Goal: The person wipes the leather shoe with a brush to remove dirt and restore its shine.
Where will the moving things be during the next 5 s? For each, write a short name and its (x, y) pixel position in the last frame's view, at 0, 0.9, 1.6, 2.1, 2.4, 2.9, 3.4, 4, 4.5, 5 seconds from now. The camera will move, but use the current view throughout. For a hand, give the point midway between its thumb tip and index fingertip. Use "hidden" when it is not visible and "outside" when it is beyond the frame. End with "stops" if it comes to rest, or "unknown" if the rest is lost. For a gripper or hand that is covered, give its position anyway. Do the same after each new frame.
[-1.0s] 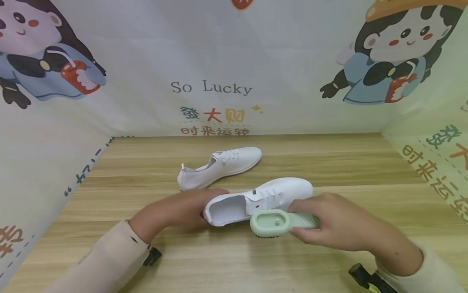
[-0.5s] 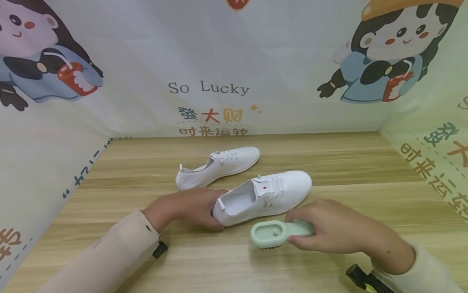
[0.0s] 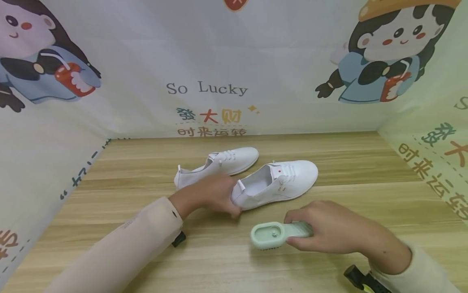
white leather shoe: (276, 184) (288, 148) stops
white leather shoe: (217, 167) (217, 167) (217, 167) (217, 167) (217, 167) (217, 167) (217, 167) (218, 168) (216, 173) (215, 189)
left hand: (231, 200) (259, 168) (263, 160) (257, 166) (244, 164) (211, 164) (189, 168) (189, 184) (187, 188) (181, 199)

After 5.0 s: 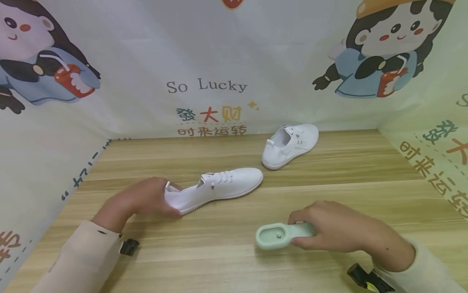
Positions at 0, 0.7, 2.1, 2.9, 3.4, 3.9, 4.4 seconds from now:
white leather shoe: (214, 189) (225, 204) (255, 208) stops
light green shoe brush: (287, 234) (284, 227) (262, 223) (265, 218) (263, 216) (255, 218) (249, 217)
left hand: (181, 199) (188, 208) (216, 228) (220, 212) (225, 216) (223, 220) (223, 220)
right hand: (282, 232) (278, 225) (259, 220) (260, 217) (258, 215) (250, 214) (245, 216)

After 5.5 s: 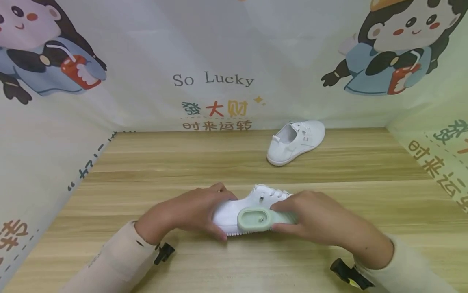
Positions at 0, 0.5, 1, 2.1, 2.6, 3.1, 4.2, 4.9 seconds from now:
light green shoe brush: (269, 219) (259, 220) (262, 219) (259, 220) (261, 220) (277, 217) (275, 219) (271, 221)
right hand: (263, 217) (254, 220) (258, 219) (255, 221) (258, 222) (269, 214) (267, 217) (264, 219)

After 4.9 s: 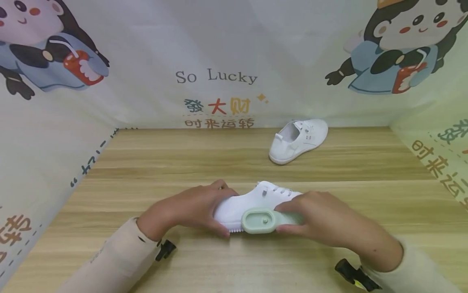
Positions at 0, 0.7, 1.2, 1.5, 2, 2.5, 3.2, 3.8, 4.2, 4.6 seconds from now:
light green shoe brush: (273, 220) (270, 221) (282, 216) (286, 216) (274, 217) (269, 217) (291, 213) (269, 214) (271, 213) (286, 212)
right hand: (267, 217) (263, 220) (275, 213) (277, 213) (268, 215) (263, 217) (281, 210) (262, 212) (263, 211) (276, 208)

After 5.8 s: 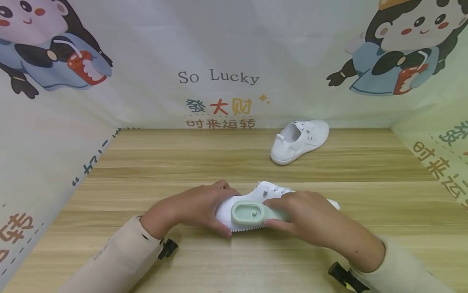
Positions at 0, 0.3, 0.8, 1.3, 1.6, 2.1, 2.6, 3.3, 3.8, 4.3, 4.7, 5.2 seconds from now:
light green shoe brush: (263, 213) (264, 213) (288, 212) (298, 210) (283, 210) (267, 213) (288, 210) (319, 208) (340, 208) (328, 208) (306, 212) (277, 212)
right hand: (256, 212) (258, 214) (278, 209) (288, 207) (274, 208) (261, 211) (278, 207) (307, 207) (325, 207) (313, 207) (295, 210) (271, 208)

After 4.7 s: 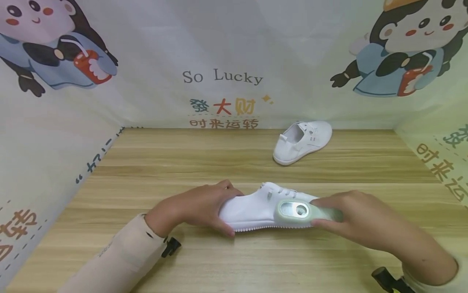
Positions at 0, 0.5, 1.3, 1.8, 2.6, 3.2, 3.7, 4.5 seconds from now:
white leather shoe: (268, 208) (269, 199) (269, 208) (271, 205) (265, 201) (265, 206) stops
light green shoe brush: (309, 212) (279, 212) (310, 209) (322, 205) (321, 199) (322, 204) (329, 197) (324, 193)
left hand: (234, 210) (234, 210) (234, 209) (231, 210) (224, 203) (226, 201) (223, 204) (223, 207)
right hand: (298, 210) (273, 208) (299, 206) (309, 202) (309, 199) (310, 205) (317, 196) (310, 193)

